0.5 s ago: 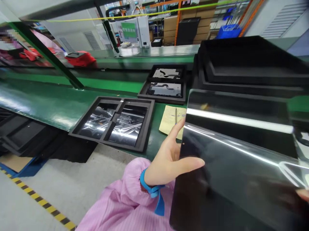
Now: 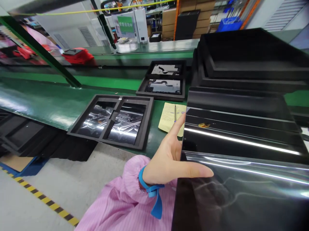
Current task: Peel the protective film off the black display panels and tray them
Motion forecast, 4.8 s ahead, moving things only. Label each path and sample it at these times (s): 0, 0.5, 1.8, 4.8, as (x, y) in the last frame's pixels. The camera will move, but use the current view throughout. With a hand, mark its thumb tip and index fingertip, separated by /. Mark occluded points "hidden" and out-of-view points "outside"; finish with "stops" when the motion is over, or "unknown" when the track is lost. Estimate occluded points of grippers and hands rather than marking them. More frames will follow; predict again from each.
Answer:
black display panel: hidden (181, 145) (127, 121) (131, 118)
black display panel: hidden (225, 135) (225, 135) outside
clear protective film: (244, 192) (184, 147) hidden hidden
left hand: (222, 183)/(186, 110) (158, 123)/(155, 110) (147, 126)/(143, 117) (292, 146)/(241, 98)

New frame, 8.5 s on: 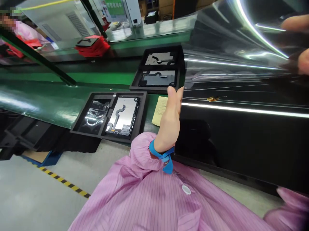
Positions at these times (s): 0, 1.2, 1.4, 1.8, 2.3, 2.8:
black display panel: (123, 116) (123, 116) (123, 116) (123, 116) (103, 106) (105, 78)
black display panel: hidden (89, 112) (88, 113) (89, 114) (76, 94) (81, 71)
black two-slot foam tray: (110, 115) (110, 115) (110, 115) (105, 115) (91, 100) (93, 75)
blue ballpoint pen: (169, 111) (169, 111) (169, 111) (169, 111) (164, 113) (160, 128)

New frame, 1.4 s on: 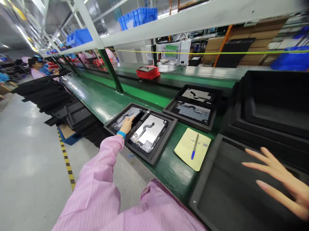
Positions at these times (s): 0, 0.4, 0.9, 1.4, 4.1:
black display panel: (149, 133) (149, 133) (137, 116) (147, 96) (162, 90)
black display panel: (126, 119) (127, 119) (127, 103) (136, 88) (153, 86)
black two-slot foam tray: (138, 127) (138, 126) (133, 110) (142, 93) (157, 88)
yellow note paper: (193, 148) (193, 148) (193, 148) (191, 142) (243, 152)
blue ballpoint pen: (195, 146) (195, 146) (189, 147) (179, 159) (238, 210)
left hand: (136, 122)/(135, 118) (160, 155)/(155, 148) (133, 132)/(131, 132) (144, 108)/(142, 106) unknown
right hand: (249, 177)/(235, 159) (200, 144)/(195, 143) (187, 150)/(187, 146) (180, 161)/(178, 157) (228, 182)/(221, 180)

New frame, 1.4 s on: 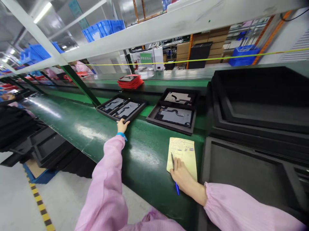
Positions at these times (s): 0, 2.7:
black display panel: (128, 110) (140, 104)
black display panel: (113, 105) (129, 102)
black two-slot foam tray: (121, 108) (134, 103)
yellow note paper: (182, 157) (237, 168)
blue ballpoint pen: (175, 174) outside
right hand: (177, 176)/(174, 171) (229, 197)/(222, 195)

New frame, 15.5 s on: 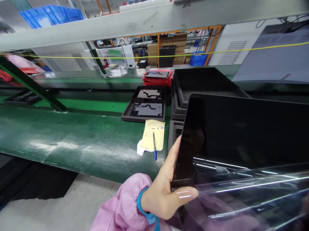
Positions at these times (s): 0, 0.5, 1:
black display panel: (244, 164) (209, 169) (191, 172)
clear protective film: (251, 202) (185, 171) (187, 167)

